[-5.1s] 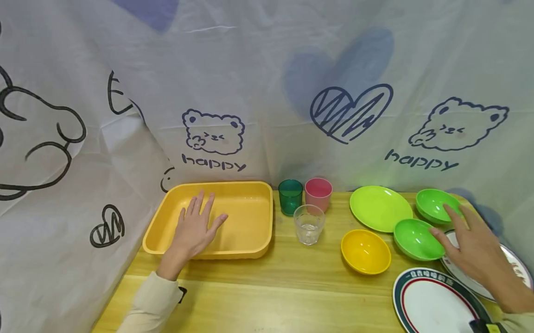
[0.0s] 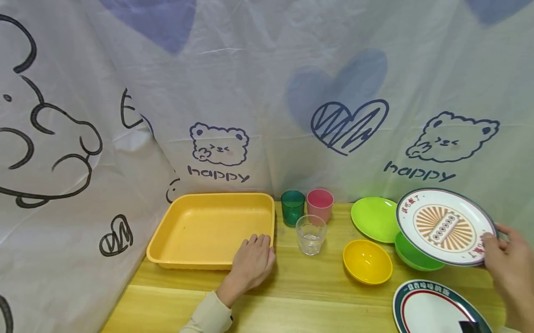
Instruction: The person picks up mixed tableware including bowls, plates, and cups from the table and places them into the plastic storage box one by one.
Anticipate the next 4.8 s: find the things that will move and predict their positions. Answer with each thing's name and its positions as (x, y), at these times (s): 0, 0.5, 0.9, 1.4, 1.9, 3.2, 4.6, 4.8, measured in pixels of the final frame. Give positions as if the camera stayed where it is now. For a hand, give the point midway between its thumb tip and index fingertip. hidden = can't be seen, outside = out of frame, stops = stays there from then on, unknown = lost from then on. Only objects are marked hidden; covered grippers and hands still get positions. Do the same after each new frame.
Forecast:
white plate with orange sunburst: (446, 227) (420, 220) (401, 216) (380, 216) (356, 216) (331, 220) (306, 221) (297, 219)
left hand: (268, 244) (268, 244) (268, 244) (267, 244) (268, 244) (287, 207) (275, 209) (267, 208)
right hand: (482, 225) (453, 216) (432, 210) (408, 208) (384, 206) (356, 208) (354, 220) (364, 228)

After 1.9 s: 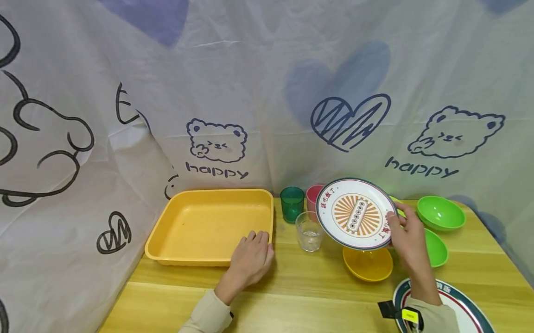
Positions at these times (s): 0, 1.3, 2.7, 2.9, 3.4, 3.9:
white plate with orange sunburst: (356, 214) (331, 218) (305, 218) (297, 217) (266, 213) (232, 213)
left hand: (267, 241) (286, 205) (274, 206) (266, 206) (238, 203) (207, 202)
right hand: (385, 203) (357, 206) (354, 218) (364, 226) (391, 255) (414, 281)

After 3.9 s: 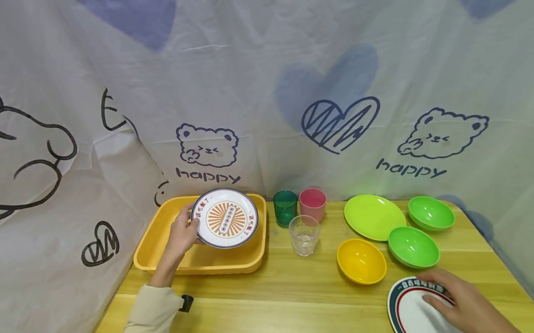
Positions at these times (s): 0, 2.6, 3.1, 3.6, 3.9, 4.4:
white plate with orange sunburst: (224, 218) (192, 233) stops
white plate with teal rim: (430, 313) hidden hidden hidden (447, 263) (429, 243)
left hand: (199, 208) (176, 229) (178, 229) (186, 215) (193, 212) (209, 209)

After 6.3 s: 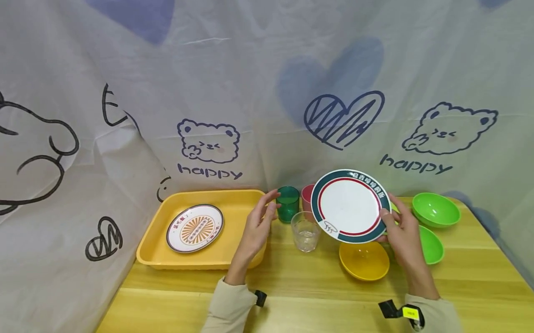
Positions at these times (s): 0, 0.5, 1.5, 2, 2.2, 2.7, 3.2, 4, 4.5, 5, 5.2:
white plate with teal rim: (350, 206) (336, 210) (324, 216) (316, 217) (310, 217) (272, 213) (232, 217) (189, 229) (191, 227) (190, 228) (195, 227)
lime green plate: (396, 203) (396, 203) (396, 203) (396, 203) (396, 203) (396, 203) (396, 203) (396, 203) (396, 203) (396, 203) (376, 210)
left hand: (275, 195) (288, 196) (290, 203) (283, 203) (277, 203) (244, 203) (206, 206) (167, 215) (170, 216) (171, 220) (175, 220)
right hand: (380, 197) (365, 199) (350, 202) (342, 205) (339, 206) (348, 205) (360, 197) (372, 198) (376, 205) (378, 209) (377, 211)

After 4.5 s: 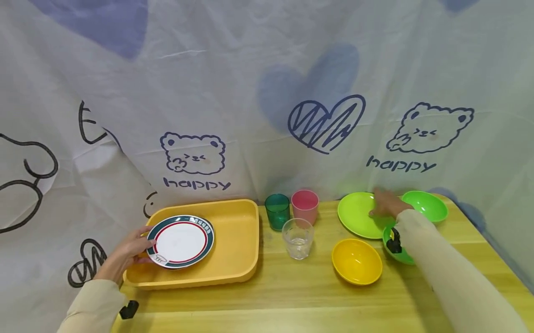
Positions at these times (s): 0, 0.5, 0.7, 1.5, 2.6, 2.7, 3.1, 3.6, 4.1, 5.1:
white plate with teal rim: (179, 241) (179, 241) (183, 241) (187, 244) (181, 252) stops
lime green plate: (366, 216) (366, 216) (360, 217) (356, 212) (388, 221) (392, 220) (387, 215) (375, 213) (350, 213) (317, 220)
left hand: (158, 230) (160, 234) (164, 234) (171, 239) (189, 209) (192, 208) (208, 204) (222, 198) (239, 199) (272, 207)
right hand: (365, 206) (368, 210) (367, 212) (365, 188) (406, 185) (409, 184) (411, 187) (405, 193) (387, 194) (352, 198)

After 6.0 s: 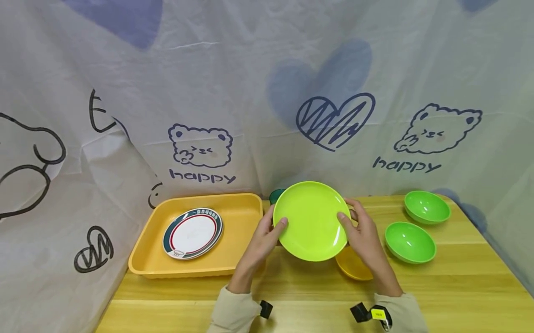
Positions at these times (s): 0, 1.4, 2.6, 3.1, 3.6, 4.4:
lime green plate: (311, 221) (293, 219) (202, 216) (191, 225) (191, 227) (190, 231)
yellow bowl: (355, 263) (355, 263) (355, 263) (355, 263) (359, 263) (368, 259)
left hand: (284, 207) (266, 207) (180, 208) (170, 217) unknown
right hand: (334, 203) (326, 210) (346, 234) (354, 236) (361, 241) (371, 238)

